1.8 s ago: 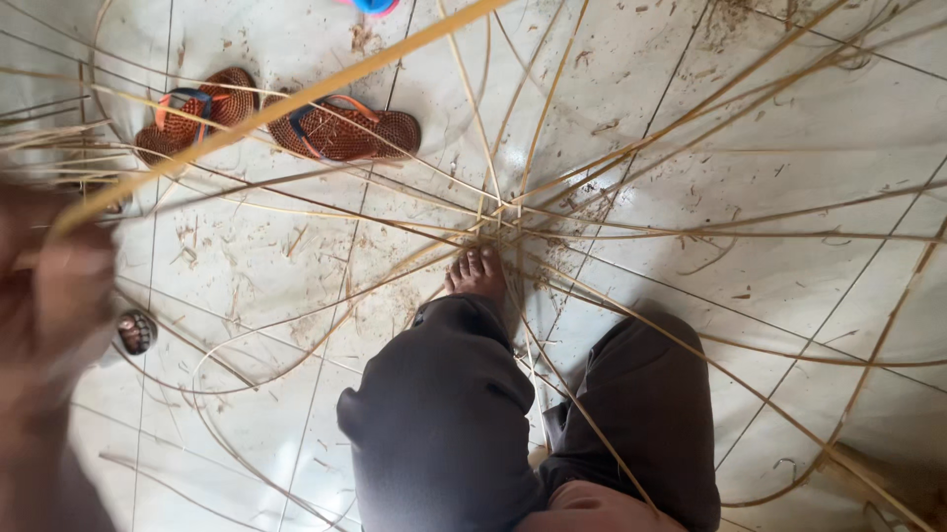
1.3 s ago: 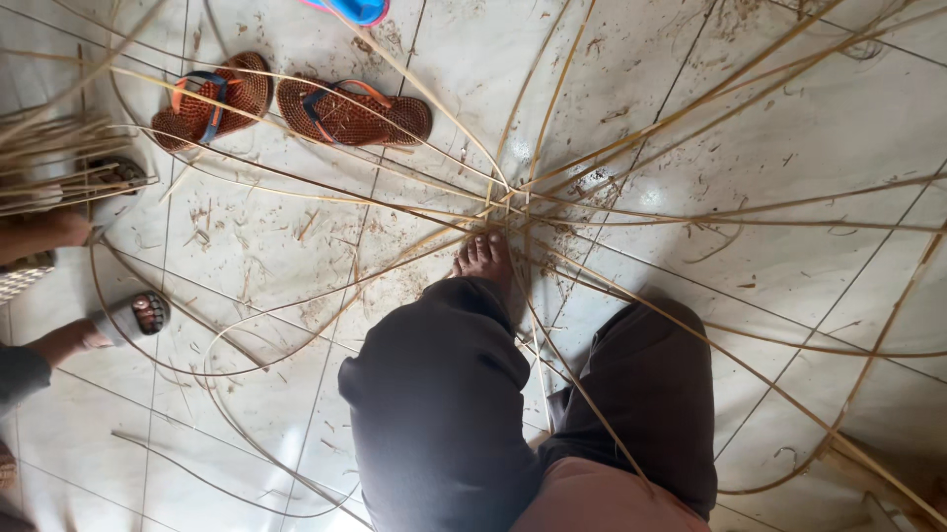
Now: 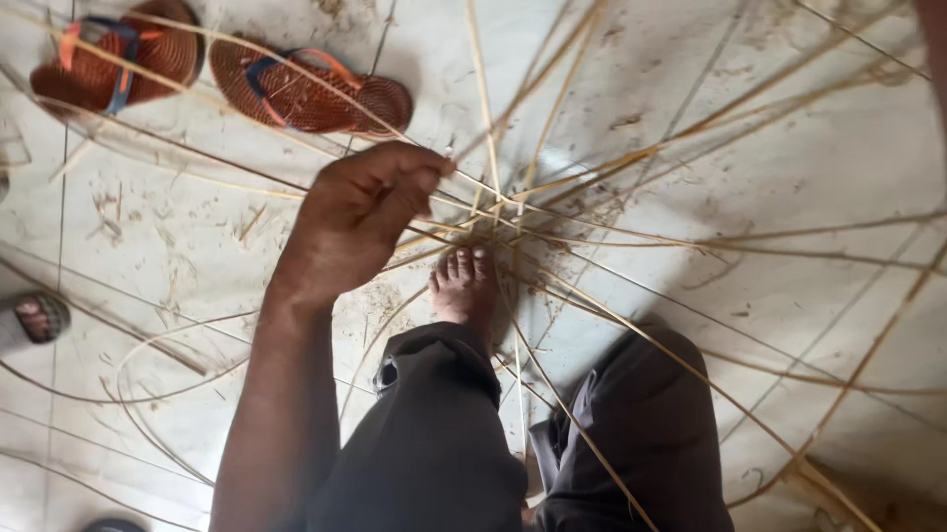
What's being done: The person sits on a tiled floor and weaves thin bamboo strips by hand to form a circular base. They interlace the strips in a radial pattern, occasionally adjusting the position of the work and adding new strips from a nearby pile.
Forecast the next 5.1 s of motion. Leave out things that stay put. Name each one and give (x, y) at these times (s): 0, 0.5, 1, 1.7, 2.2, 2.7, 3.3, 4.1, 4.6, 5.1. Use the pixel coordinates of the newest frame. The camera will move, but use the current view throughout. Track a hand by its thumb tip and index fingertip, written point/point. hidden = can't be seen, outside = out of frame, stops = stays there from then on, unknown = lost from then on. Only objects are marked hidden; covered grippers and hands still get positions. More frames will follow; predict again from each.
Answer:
long thin bamboo strip: (533, 86) (446, 164) (516, 135) (557, 151) (583, 102) (515, 73) (291, 210) (458, 56) (570, 119) (580, 143)
left hand: (431, 181)/(449, 171) (333, 255)/(346, 260) (364, 235)/(378, 221) (440, 236)/(442, 237) (462, 176)/(460, 176) (440, 162)/(438, 162) (289, 146)/(285, 150) (414, 222)/(413, 226) (448, 163)/(448, 162) (485, 175)/(480, 175)

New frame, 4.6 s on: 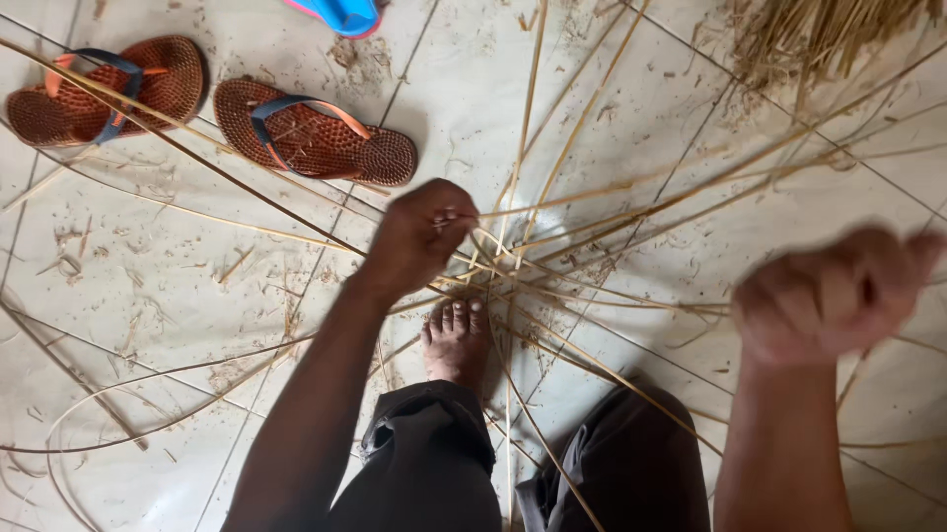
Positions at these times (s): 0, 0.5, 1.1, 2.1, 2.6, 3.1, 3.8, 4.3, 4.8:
long thin bamboo strip: (592, 194) (578, 212) (603, 210) (604, 170) (609, 156) (606, 166) (616, 205) stops
left hand: (467, 224)/(467, 224) (487, 234)/(482, 234) (478, 243)/(478, 243) (485, 221)/(474, 222) (484, 235)/(472, 240) (482, 234)/(475, 235) (480, 225)/(468, 231) (481, 239)/(478, 230) (475, 268)/(474, 248)
right hand: (941, 250)/(909, 311) (827, 252)/(817, 245) (507, 237)/(503, 238) (515, 235)/(514, 237) (521, 241)/(514, 244) (526, 248)/(516, 248) (515, 271)/(505, 248) (516, 301)/(494, 249) (499, 276)/(502, 239)

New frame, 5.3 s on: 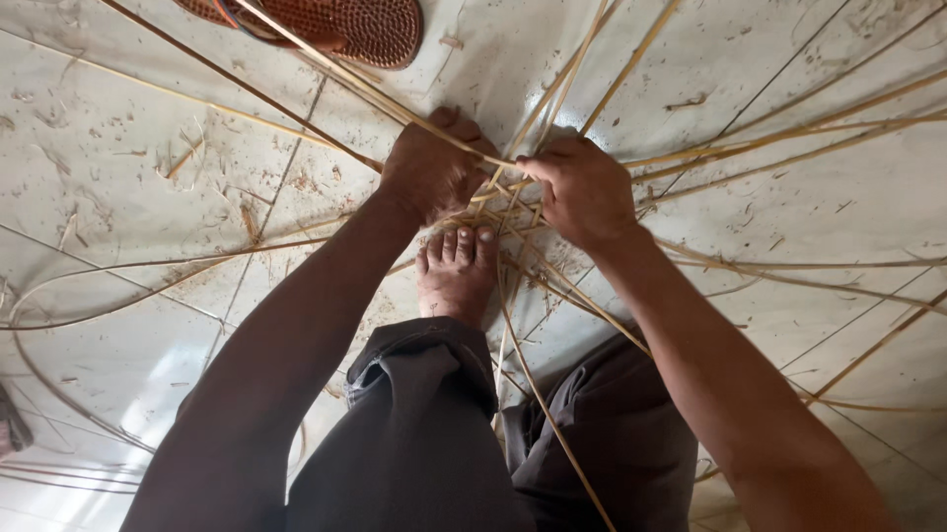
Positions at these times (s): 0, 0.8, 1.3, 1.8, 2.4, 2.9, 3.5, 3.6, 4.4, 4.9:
woven radial bamboo base: (506, 201) (499, 199) (490, 204) (491, 202) (489, 201) (491, 199) (497, 202) (497, 202) (521, 200) (528, 196)
long thin bamboo strip: (718, 137) (718, 137) (718, 137) (718, 137) (718, 137) (718, 137) (718, 137) (718, 137) (718, 137) (681, 102)
left hand: (486, 179)/(478, 166) (484, 170)/(482, 169) (485, 174)/(481, 174) (492, 161)/(494, 158) (494, 153)/(488, 155) (465, 176)/(464, 171) (471, 181)/(473, 178) (473, 177)/(478, 169) (505, 162)/(495, 164) (503, 164)/(499, 158)
right hand: (537, 178)/(521, 169) (529, 175)/(517, 161) (503, 193)/(517, 170) (501, 191)/(512, 168) (501, 193)/(502, 166) (501, 191)/(499, 173) (502, 189)/(506, 182) (504, 187)/(506, 179) (549, 167)/(539, 157) (539, 158)/(567, 164)

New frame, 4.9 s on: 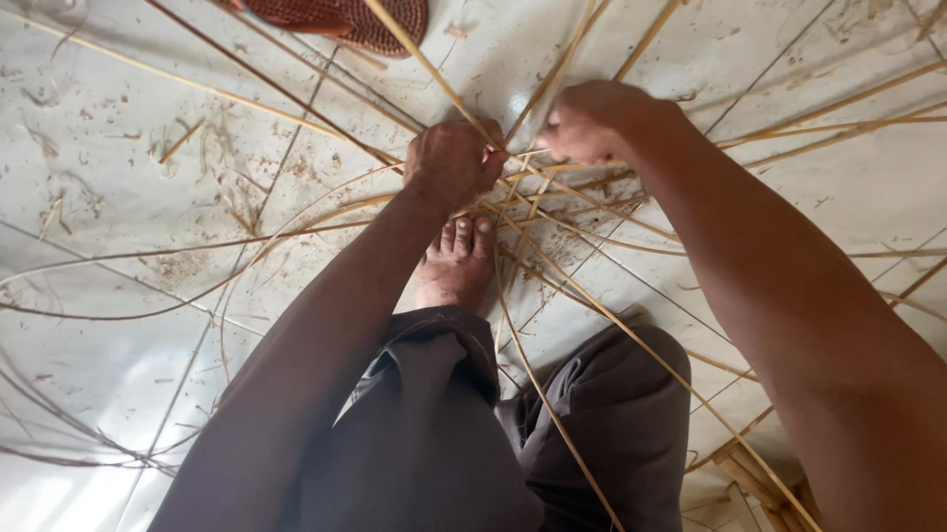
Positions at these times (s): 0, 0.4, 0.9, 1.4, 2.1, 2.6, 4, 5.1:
woven radial bamboo base: (525, 186) (515, 190) (514, 185) (498, 187) (498, 188) (495, 192) stops
long thin bamboo strip: (689, 88) (669, 68) (723, 86) (711, 97) stops
left hand: (502, 154)/(498, 148) (503, 156)/(491, 156) (505, 150)/(496, 146) (501, 140)/(498, 142) (396, 142)/(423, 132) (396, 120)/(382, 126) (430, 241)/(421, 219) (441, 178)/(448, 143)
right hand: (539, 146)/(565, 153) (558, 176)/(567, 187) (548, 160)/(552, 140) (524, 204)/(500, 161) (509, 207)/(500, 154) (495, 212)/(501, 153) (487, 219)/(500, 164) (514, 220)/(496, 161)

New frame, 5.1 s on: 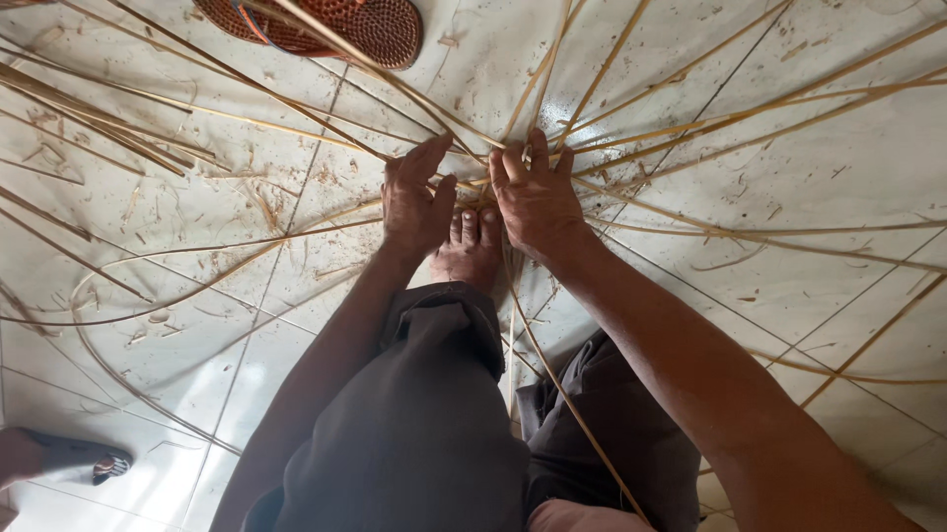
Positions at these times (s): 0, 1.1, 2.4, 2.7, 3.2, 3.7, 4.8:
left hand: (446, 174)/(449, 142) (448, 152)/(456, 143) (550, 127)/(524, 112) (528, 102)/(502, 112) outside outside (369, 107)/(334, 89)
right hand: (516, 209)/(496, 156) (498, 205)/(494, 151) (490, 203)/(497, 151) (490, 194)/(500, 152) (502, 201)/(506, 164) (502, 195)/(511, 172) (516, 215)/(498, 159)

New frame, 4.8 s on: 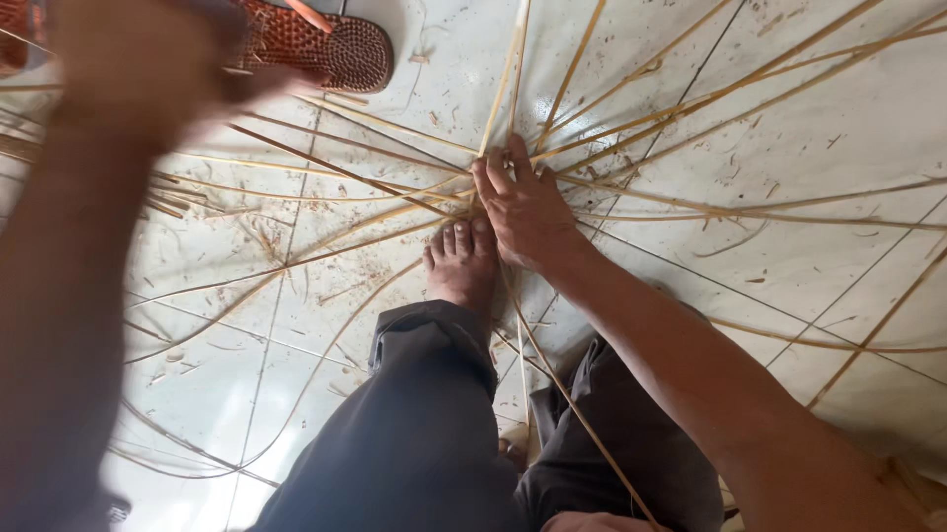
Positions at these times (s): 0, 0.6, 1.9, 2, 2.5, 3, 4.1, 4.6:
left hand: (344, 130)/(308, 116) (481, 249)/(473, 220) (455, 169)/(486, 148) (454, 169)/(481, 149) (465, 171)/(509, 131) (471, 164)/(507, 135) (445, 174)/(460, 156) (296, 197)/(288, 181)
right hand: (504, 218)/(479, 165) (500, 205)/(472, 163) (505, 196)/(501, 153) (510, 198)/(499, 156) (502, 197)/(502, 156) (489, 187)/(487, 155) (543, 152)/(529, 119) unknown

